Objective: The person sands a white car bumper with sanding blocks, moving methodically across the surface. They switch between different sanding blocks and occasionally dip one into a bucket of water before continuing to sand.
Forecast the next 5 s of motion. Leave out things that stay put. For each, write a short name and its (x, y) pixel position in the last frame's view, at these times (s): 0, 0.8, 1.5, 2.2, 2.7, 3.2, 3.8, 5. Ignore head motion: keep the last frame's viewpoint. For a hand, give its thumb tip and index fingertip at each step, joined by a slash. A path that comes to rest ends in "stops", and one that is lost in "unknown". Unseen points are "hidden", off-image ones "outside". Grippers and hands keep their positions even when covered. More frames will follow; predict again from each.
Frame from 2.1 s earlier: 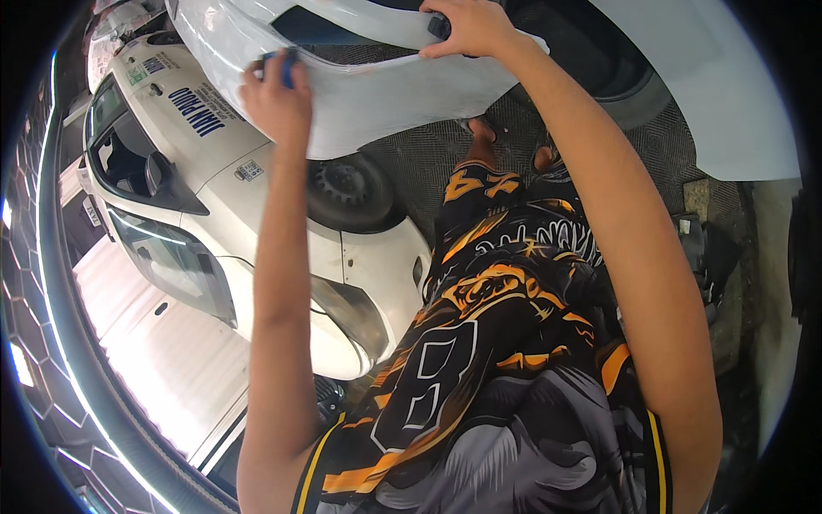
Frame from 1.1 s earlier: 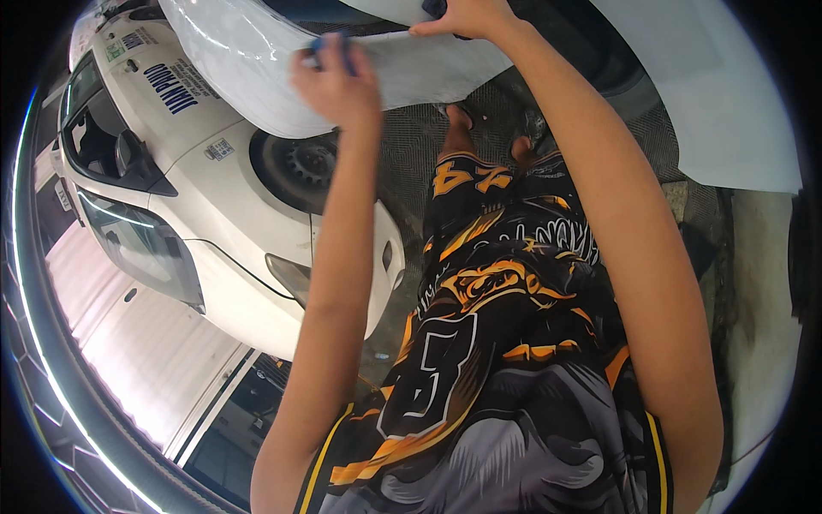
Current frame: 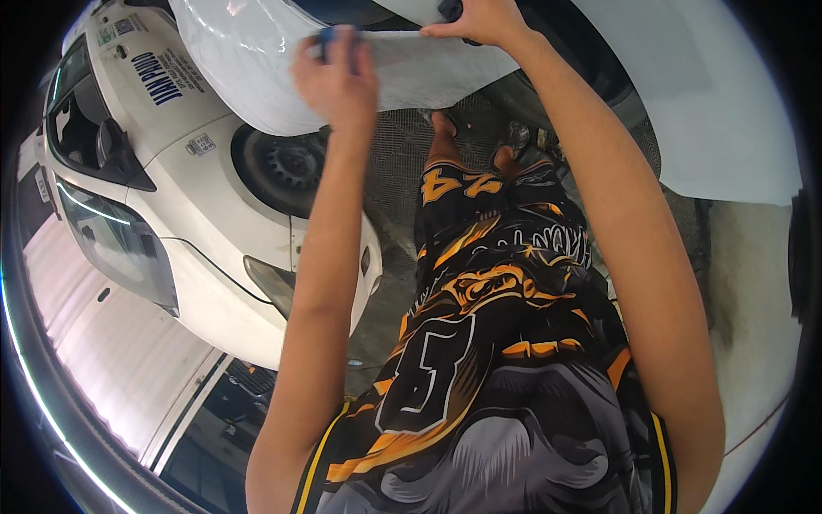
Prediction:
blue sanding block with sandpaper: (338, 48) (383, 52) (349, 55) (352, 47) (312, 43) (327, 43) (308, 48) (315, 50)
dark wadded cloth: (453, 12) (454, 13) (456, 13) (434, 14) (438, 17) (446, 16) hidden hidden
left hand: (368, 47)/(352, 31) (384, 41)/(341, 43) (369, 41)/(332, 43) (364, 41)/(352, 24) (348, 38)/(320, 29) (357, 39)/(334, 26) (352, 47)/(342, 25) (353, 35)/(322, 24)

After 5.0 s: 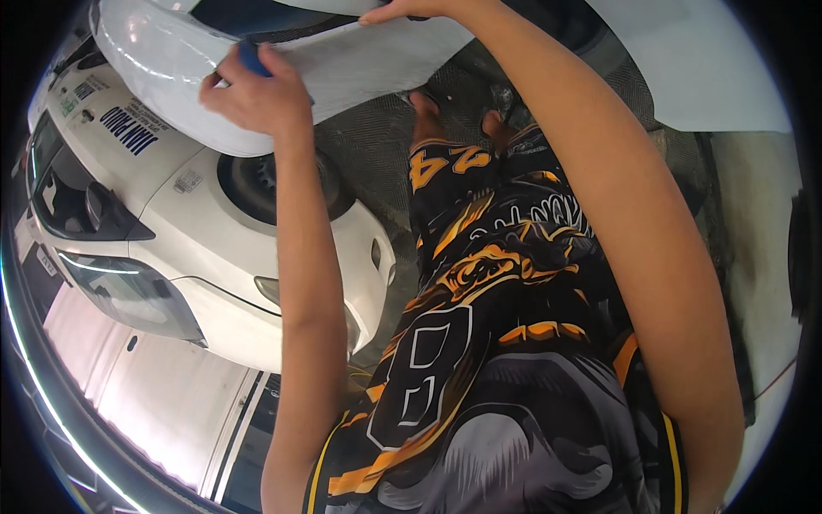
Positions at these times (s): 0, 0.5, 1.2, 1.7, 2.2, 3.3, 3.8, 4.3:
blue sanding block with sandpaper: (259, 64) (287, 57) (308, 188) (260, 188) (319, 107) (431, 75) (535, 75) (560, 111)
dark wadded cloth: hidden hidden (409, 43) (472, 42) (354, 164) (431, 117) (400, 130) (367, 103)
left hand: (294, 38)/(259, 37) (290, 53)/(261, 51) (308, 164)/(280, 164) (266, 175)/(235, 173) (330, 123)/(298, 86) (449, 154)/(421, 92) (376, 100)/(402, 102) (387, 65)/(384, 61)
right hand: (369, 17)/outside (372, 13)/outside (392, 50)/(396, 28) (464, 47)/(458, 24) (343, 131)/(351, 112) (479, 78)/(451, 78) (590, 68)/(538, 34) (593, 91)/(536, 53)

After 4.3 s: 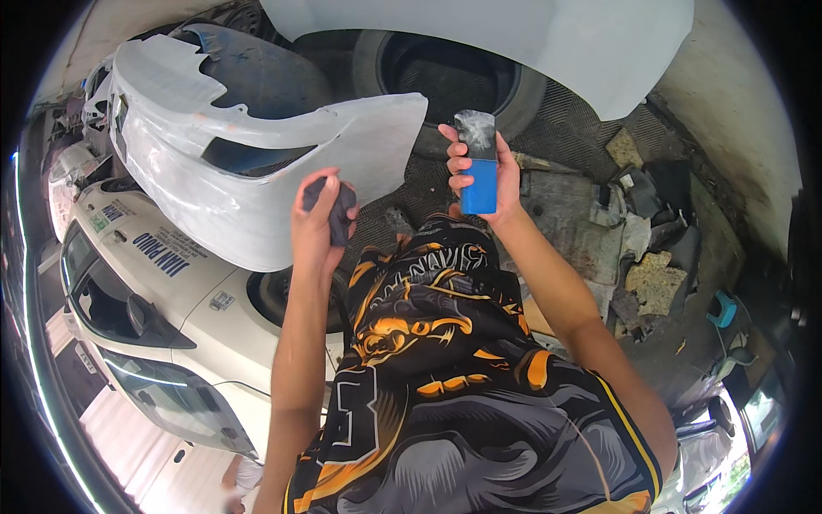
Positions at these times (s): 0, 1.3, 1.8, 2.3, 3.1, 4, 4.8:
blue sanding block with sandpaper: (478, 162) (447, 166) (327, 168) (308, 216) (332, 217) (334, 159) (327, 172)
dark wadded cloth: (331, 208) (294, 183) (252, 175) (289, 222) hidden (274, 161) (270, 158)
left hand: (335, 178)/(335, 176) (300, 159)/(299, 162) (262, 180)/(257, 150) (302, 233)/(303, 208) (319, 234)/(317, 204) (270, 172)/(274, 149) (267, 167)/(269, 153)
right hand: (495, 131)/(441, 126) (426, 155)/(440, 138) (314, 166)/(332, 146) (295, 212)/(325, 188) (314, 211)/(352, 191) (322, 155)/(335, 141) (316, 155)/(333, 145)

